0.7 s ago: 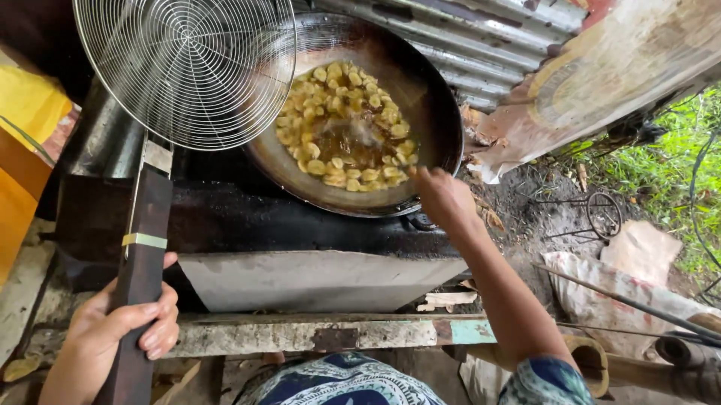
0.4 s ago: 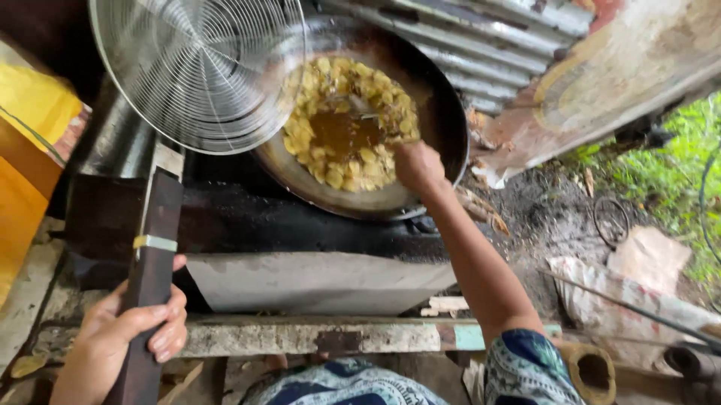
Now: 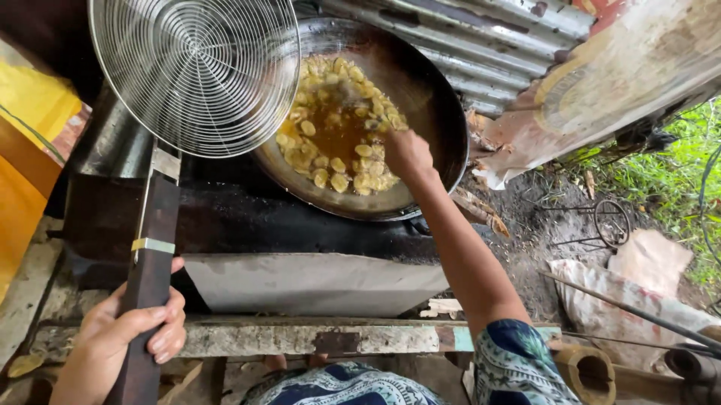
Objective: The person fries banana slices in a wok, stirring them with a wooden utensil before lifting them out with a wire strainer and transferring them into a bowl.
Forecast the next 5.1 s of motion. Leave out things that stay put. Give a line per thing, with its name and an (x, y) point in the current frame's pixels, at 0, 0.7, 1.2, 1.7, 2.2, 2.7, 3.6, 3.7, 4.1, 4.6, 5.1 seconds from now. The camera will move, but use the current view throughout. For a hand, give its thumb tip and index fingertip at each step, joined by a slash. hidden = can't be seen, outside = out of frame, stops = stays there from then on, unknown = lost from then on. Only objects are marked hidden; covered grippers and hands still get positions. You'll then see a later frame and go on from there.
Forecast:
wire strainer with dark wooden handle: (167, 156) (180, 152) (185, 152) (161, 150) (122, 117) (158, 102) (200, 101) (200, 96) (223, 82) (242, 67) (234, 79)
metal spatula with wooden grip: (370, 114) (429, 157) (424, 189) (393, 170) (367, 103) (386, 93) (405, 109) (390, 119) (438, 135) (368, 95) (459, 171)
left hand: (158, 310)/(178, 260) (167, 304)/(186, 256) (169, 302)/(190, 253) (149, 307)/(170, 259) (110, 286)/(135, 243) (111, 249)/(145, 213) (165, 230)/(189, 200) (166, 226)/(188, 197) (179, 193)/(197, 179) (204, 192)/(213, 192) (205, 186)/(215, 182)
right hand: (394, 144)/(383, 135) (472, 191)/(468, 184) (470, 207)/(465, 205) (430, 197)/(431, 197) (387, 127)/(379, 123) (405, 119)/(397, 107) (411, 134)/(411, 137) (413, 144)/(409, 139) (452, 158)/(458, 174) (397, 126)/(396, 117) (507, 184)/(499, 179)

